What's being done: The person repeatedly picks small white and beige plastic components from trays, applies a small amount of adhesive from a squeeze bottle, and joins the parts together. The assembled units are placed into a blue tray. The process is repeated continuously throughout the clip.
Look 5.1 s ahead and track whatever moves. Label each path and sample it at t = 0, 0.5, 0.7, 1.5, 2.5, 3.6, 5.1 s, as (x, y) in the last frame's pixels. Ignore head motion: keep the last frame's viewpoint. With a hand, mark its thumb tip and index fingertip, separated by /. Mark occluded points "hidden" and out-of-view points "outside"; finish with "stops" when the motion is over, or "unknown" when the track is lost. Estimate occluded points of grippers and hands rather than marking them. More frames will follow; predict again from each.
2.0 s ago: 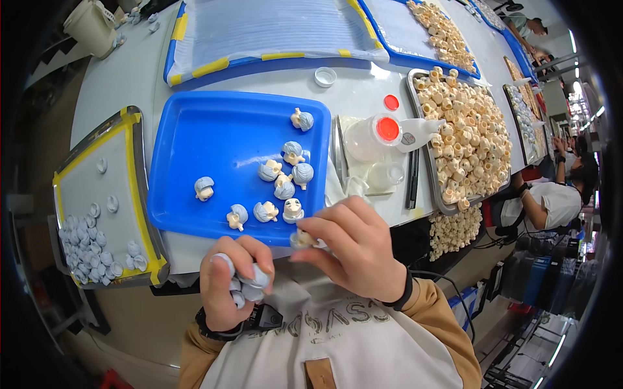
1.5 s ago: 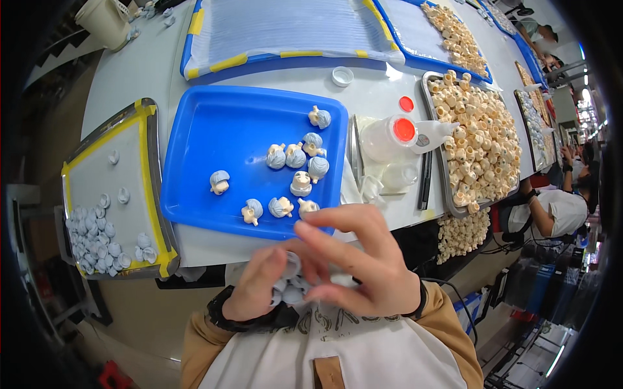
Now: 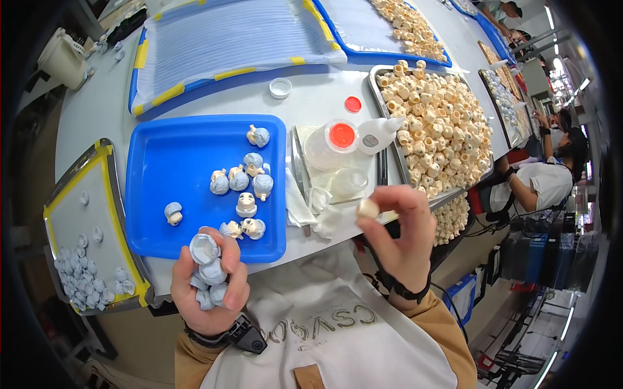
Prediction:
bunch of light blue hair pieces: (208, 277) (215, 279) (215, 282) (260, 284) (262, 304) (238, 294) (230, 281)
beige doll head: (368, 208) (359, 176) (362, 180) (323, 280) (278, 275) (262, 233) (262, 233)
light blue hair piece: (203, 248) (211, 252) (210, 255) (289, 267) (273, 278) (261, 235) (261, 235)
left hand: (176, 244)/(214, 236) (182, 247)/(218, 242) (181, 249)/(217, 243) (268, 276)/(288, 256) (254, 261)/(290, 271) (227, 276)/(238, 256) (251, 291)/(252, 251)
right hand: (361, 218)/(371, 191) (355, 185)/(362, 168) (354, 185)/(366, 171) (310, 309)/(331, 269) (271, 292)/(275, 256) (436, 173)/(439, 159) (358, 191)/(373, 179)

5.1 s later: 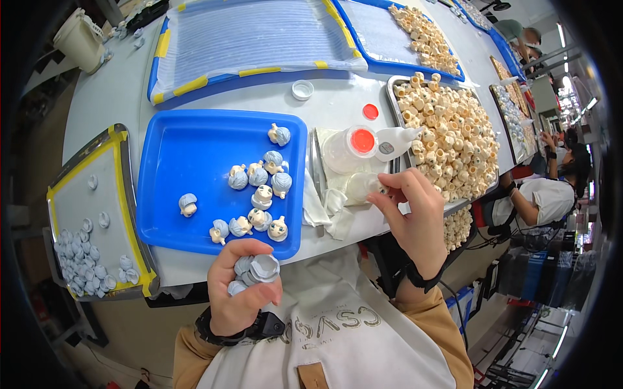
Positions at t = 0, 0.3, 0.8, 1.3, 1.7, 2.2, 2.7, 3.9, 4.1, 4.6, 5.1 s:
bunch of light blue hair pieces: (244, 275) (247, 283) (263, 281) (259, 281) (266, 289) (229, 280) (221, 281) (262, 278) (263, 279) (280, 292) (274, 283)
beige doll head: (382, 188) (380, 188) (329, 285) (299, 278) (296, 271) (292, 247) (279, 242) (275, 237) stops
beige doll head: hidden hidden hidden hidden hidden hidden hidden hidden (472, 186) (319, 296) (307, 282)
light blue hair piece: (265, 267) (258, 260) (299, 275) (292, 279) (289, 274) (288, 248) (277, 245) (271, 237) stops
light blue hair piece: hidden hidden hidden hidden hidden hidden hidden (284, 275) (285, 278) (309, 294) (296, 282)
left hand: (266, 286)/(267, 247) (252, 277)/(265, 236) (295, 291)/(290, 255) (281, 282)/(291, 262) (276, 271)/(295, 268) (230, 271)/(246, 246) (205, 262)/(225, 234) (290, 291)/(289, 260) (294, 294)/(290, 262) (306, 302)/(320, 268) (300, 294)/(306, 273)
right hand: (372, 195)/(387, 184) (377, 198)/(391, 188) (324, 306)/(330, 268) (300, 301)/(298, 263) (288, 287)/(295, 253) (294, 263)/(293, 233) (298, 258)/(292, 241) (459, 177)/(468, 171) (462, 178)/(471, 174) (320, 310)/(317, 281) (323, 290)/(317, 274)

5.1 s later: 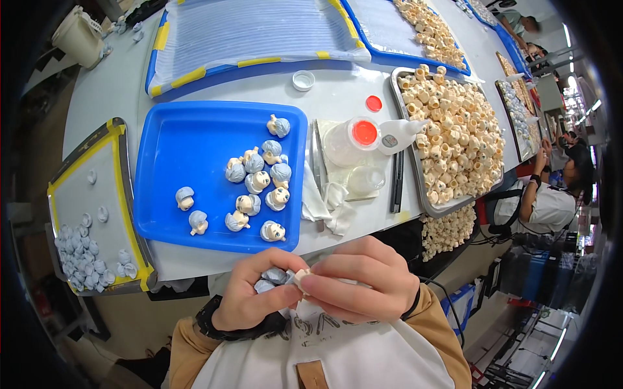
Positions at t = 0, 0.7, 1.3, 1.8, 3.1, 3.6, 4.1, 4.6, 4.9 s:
bunch of light blue hair pieces: (271, 280) (267, 284) (261, 279) (271, 284) (186, 271) (201, 283) (249, 293) (277, 294) (261, 296)
beige doll head: (304, 280) (385, 178) (384, 184) (364, 244) (280, 224) (274, 224) stops
beige doll head: hidden hidden hidden hidden hidden hidden (488, 184) (329, 296) (299, 308)
light blue hair piece: (293, 279) (296, 279) (287, 274) (305, 278) (283, 223) (274, 223) stops
light blue hair piece: hidden hidden hidden hidden hidden hidden hidden (298, 289) (280, 293)
left hand: (297, 291)/(304, 270) (294, 296)/(307, 260) (291, 294)/(288, 258) (313, 300)/(305, 259) (164, 253)/(174, 223) (177, 256)/(198, 247) (239, 277)/(265, 273) (299, 297)/(311, 282) (288, 303)/(299, 291)
right hand: (321, 288)/(314, 272) (386, 187)/(387, 169) (389, 196)/(394, 179) (368, 250)/(371, 225) (284, 247)/(275, 215) (483, 176)/(491, 170) (477, 173)/(485, 175) (334, 304)/(333, 287) (310, 310)/(296, 291)

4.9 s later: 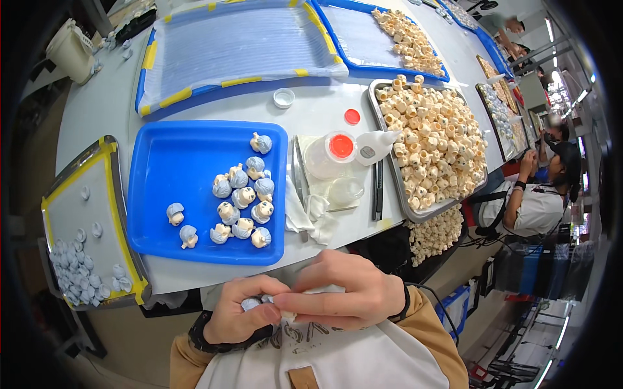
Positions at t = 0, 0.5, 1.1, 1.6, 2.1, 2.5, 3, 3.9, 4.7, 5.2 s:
bunch of light blue hair pieces: (252, 304) (249, 309) (240, 296) (241, 290) (245, 290) hidden hidden (171, 274) (180, 275) (182, 275)
beige doll head: (288, 313) (377, 200) (363, 187) (364, 193) (293, 285) (282, 290) (275, 275) (261, 241) stops
light blue hair piece: (270, 301) (269, 288) (259, 278) (270, 277) (279, 282) (274, 292) (273, 281) (258, 241) stops
translucent glue squeeze bottle: (373, 147) (373, 147) (373, 147) (373, 147) (373, 147) (373, 147) (373, 147) (375, 148) (403, 211) (403, 218)
left hand: (278, 309)/(288, 298) (253, 290)/(286, 271) (249, 287)/(266, 262) (268, 294)/(265, 260) (279, 297)/(279, 267) (259, 272)/(287, 280) (231, 278)/(263, 302) (145, 243)/(164, 215) (161, 255)/(178, 227) (152, 255)/(169, 229)
right hand: (298, 316)/(284, 297) (381, 212)/(382, 190) (365, 197)/(364, 179) (373, 205)/(377, 186) (304, 292)/(292, 270) (294, 298)/(275, 274) (276, 292)/(276, 257) (376, 168)/(392, 145) (399, 218)/(406, 194) (393, 224)/(400, 196)

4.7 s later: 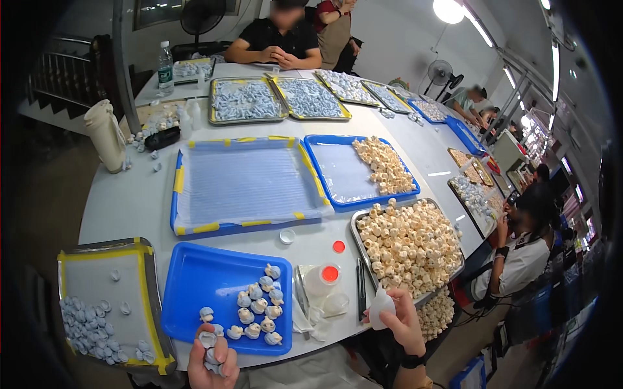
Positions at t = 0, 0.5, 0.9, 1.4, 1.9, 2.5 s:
translucent glue squeeze bottle: (381, 309) (380, 313) (376, 314) (380, 313) (381, 314) (381, 287)
right hand: (380, 314)/(384, 297) (375, 319)/(380, 299) (371, 318)/(373, 302) (374, 316)/(376, 301) (376, 317)/(378, 300) (377, 293)/(381, 278)

